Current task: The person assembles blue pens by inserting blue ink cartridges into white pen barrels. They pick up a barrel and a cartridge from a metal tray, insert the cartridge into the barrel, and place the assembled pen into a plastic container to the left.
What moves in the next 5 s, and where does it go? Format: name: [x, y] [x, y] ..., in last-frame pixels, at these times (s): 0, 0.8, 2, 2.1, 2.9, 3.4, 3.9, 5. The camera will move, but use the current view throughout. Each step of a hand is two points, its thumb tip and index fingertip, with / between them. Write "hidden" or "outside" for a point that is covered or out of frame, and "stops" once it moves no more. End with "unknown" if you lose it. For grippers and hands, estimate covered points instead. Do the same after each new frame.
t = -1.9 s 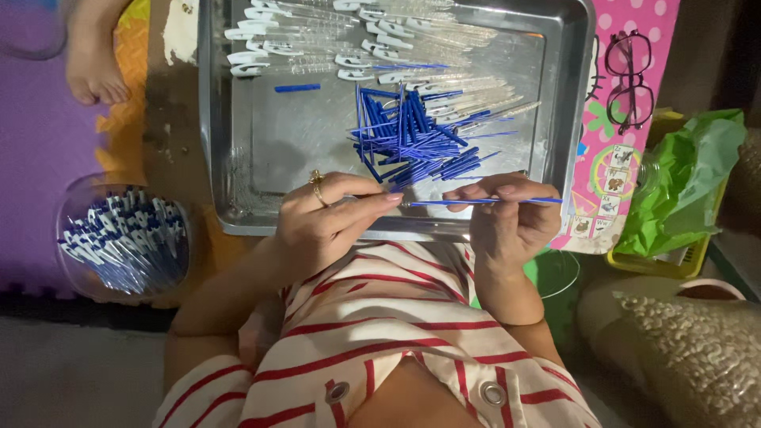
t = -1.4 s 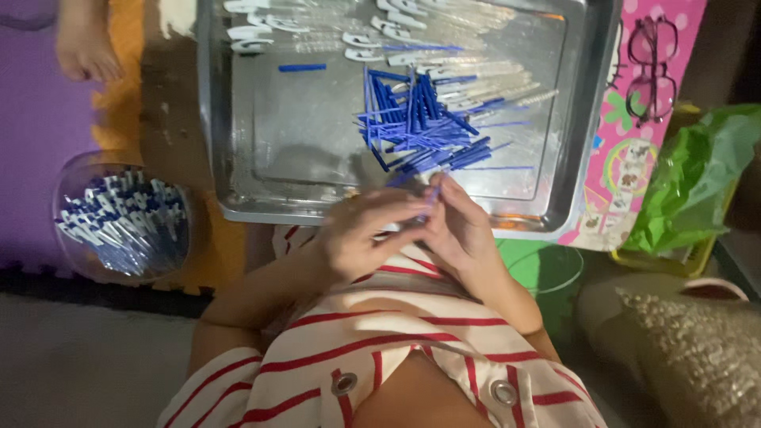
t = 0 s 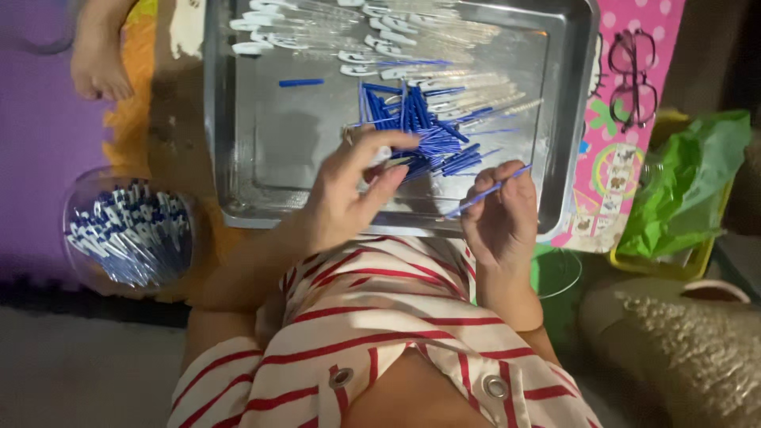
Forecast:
clear pen barrel with white clip: [372, 151] [414, 191] [372, 197] [331, 182] [120, 191] [154, 180] [170, 183] [403, 206]
left hand: [404, 169]/[417, 138] [411, 197]/[438, 162] [383, 201]/[382, 182] [328, 183]/[346, 183] [127, 186]/[96, 167] [160, 182]/[125, 154] [174, 185]/[163, 145] [403, 209]/[430, 185]
right hand: [510, 184]/[501, 175] [518, 177]/[511, 169] [544, 409]/[523, 417] [592, 230]/[483, 240] [279, 175]/[259, 169] [299, 172]/[296, 165] [321, 153]/[327, 147] [491, 157]/[515, 133]

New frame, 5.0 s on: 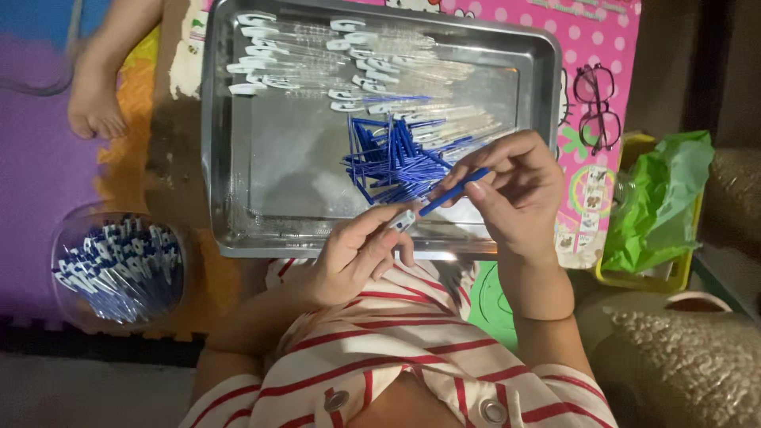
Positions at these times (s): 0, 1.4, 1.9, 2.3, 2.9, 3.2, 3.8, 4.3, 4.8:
clear pen barrel with white clip: [392, 229] [416, 244] [422, 246] stops
blue pen plunger: [454, 191] [454, 221] [465, 224] [469, 222] [476, 217] [471, 215] [479, 218] stops
left hand: [393, 233]/[416, 209] [426, 253]/[444, 260] [438, 250]/[462, 235] [433, 251]/[459, 228] [439, 252]/[457, 254] [437, 251]/[456, 256] [436, 252]/[446, 273] [437, 254]/[467, 229] [434, 252]/[443, 270]
right hand: [470, 183]/[490, 161] [463, 237]/[459, 210] [472, 229]/[466, 215] [473, 220]/[477, 215] [477, 215]/[480, 209] [474, 215]/[475, 211] [487, 218]/[481, 213] [484, 212]/[484, 208] [492, 212]/[485, 201]

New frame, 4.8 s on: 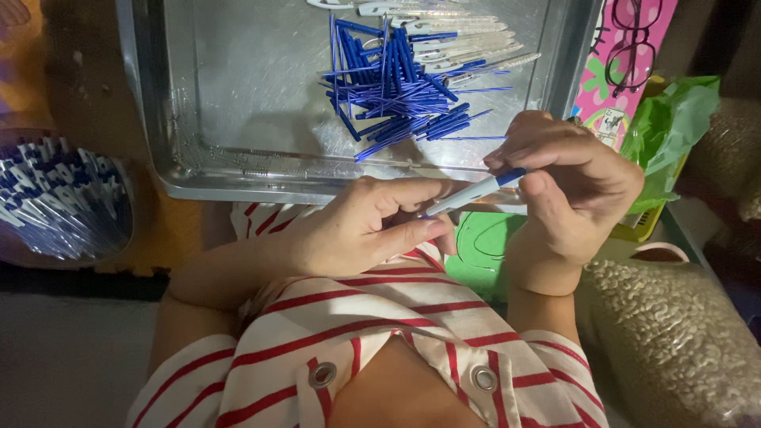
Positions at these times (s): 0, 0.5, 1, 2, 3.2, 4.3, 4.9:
clear pen barrel with white clip: [434, 210] [433, 209] [433, 205] [432, 195] [418, 178] outside [7, 238]
blue pen plunger: [510, 176] [511, 172] [511, 167] [499, 158] hidden outside hidden
left hand: [446, 223]/[451, 242] [443, 222]/[454, 236] [447, 223]/[455, 236] [444, 210]/[459, 223] [418, 183]/[420, 178] outside [54, 207]/[0, 203]
right hand: [526, 177]/[516, 159] [521, 175]/[516, 154] [522, 174]/[513, 152] [512, 169]/[503, 148] [473, 140]/[416, 165] [524, 154]/[541, 105] [446, 153]/[443, 118]

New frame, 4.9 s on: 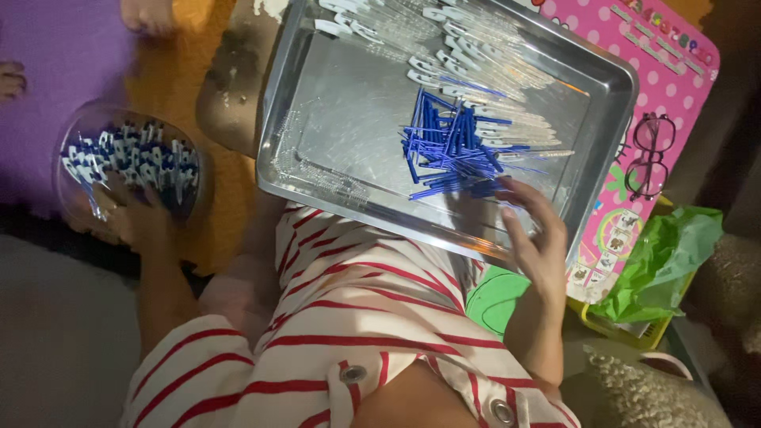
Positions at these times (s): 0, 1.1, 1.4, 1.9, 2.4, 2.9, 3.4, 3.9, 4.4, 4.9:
thin blue ink cartridge: hidden hidden hidden [521, 187] [564, 228] [572, 220] [564, 228] [524, 218] [548, 251] [535, 237]
clear pen barrel with white clip: [360, 37] [360, 37] [360, 37] [360, 37] [360, 37] [360, 37] [360, 37] [360, 37] [369, 37] [379, 37]
left hand: [145, 185]/[109, 170] [178, 193]/[147, 176] [185, 159]/[146, 143] [189, 172]/[166, 146] [280, 109]/[279, 104] [372, 120]/[377, 118] [499, 215]/[507, 203] [502, 218]/[507, 214] [377, 74]/[395, 59] [379, 33]/[376, 34]
right hand: [503, 209]/[505, 182] [460, 152]/[457, 150] [503, 167]/[504, 170] [523, 184]/[528, 188] [597, 235]/[602, 235] [586, 222]/[588, 225] [601, 232]/[597, 234] [538, 222]/[536, 220] [575, 248]/[579, 241] [570, 240]/[570, 232]

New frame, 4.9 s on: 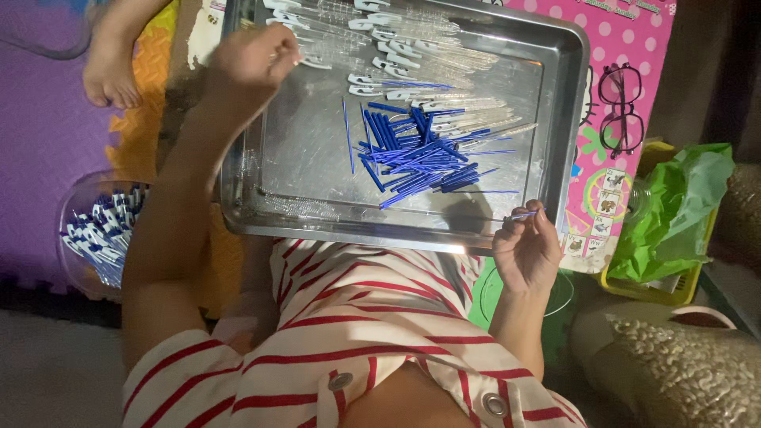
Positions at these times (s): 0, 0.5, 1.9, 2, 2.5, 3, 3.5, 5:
thin blue ink cartridge: [502, 219] [509, 201] [476, 208] [445, 213] hidden hidden hidden hidden
clear pen barrel with white clip: [297, 61] [354, 111] [471, 211] [441, 214] [386, 201] [325, 186] [413, 178] [457, 230]
blue pen plunger: hidden hidden hidden hidden hidden hidden [464, 209] [539, 196]
left hand: [297, 57]/[293, 59] [332, 103]/[329, 93] [418, 235]/[450, 206] [432, 234]/[447, 210] [368, 297]/[394, 283] [342, 196]/[351, 189] [454, 200]/[454, 187] [463, 245]/[468, 260]
right hand: [537, 214]/[535, 207] [530, 204]/[528, 199] [515, 185]/[519, 165] [487, 193]/[488, 173] [445, 264]/[452, 261] [472, 155]/[467, 152] [465, 225]/[469, 198] [555, 192]/[563, 181]

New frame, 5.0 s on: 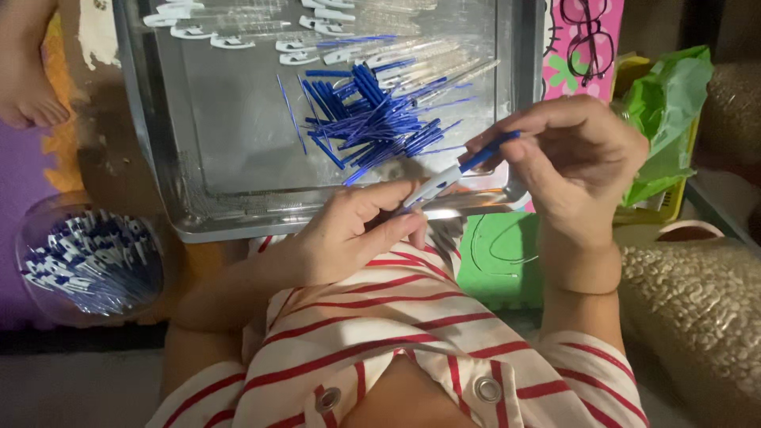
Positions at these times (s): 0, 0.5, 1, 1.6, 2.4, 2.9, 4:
clear pen barrel with white clip: [409, 203] [412, 201] [423, 199] [434, 193] [434, 184] [427, 166] [421, 173]
blue pen plunger: [489, 151] [488, 156] [485, 162] [503, 148] [490, 142] [473, 129] [463, 140]
left hand: [417, 219]/[427, 234] [420, 211]/[444, 183] [436, 212]/[447, 229] [439, 210]/[471, 187] [436, 201]/[450, 182] [422, 173]/[433, 170] [416, 182]/[427, 177]
right hand: [505, 144]/[513, 128] [495, 152]/[499, 141] [486, 168]/[487, 147] [514, 144]/[517, 134] [459, 181]/[483, 128] [406, 175]/[422, 137] [392, 178]/[403, 158]

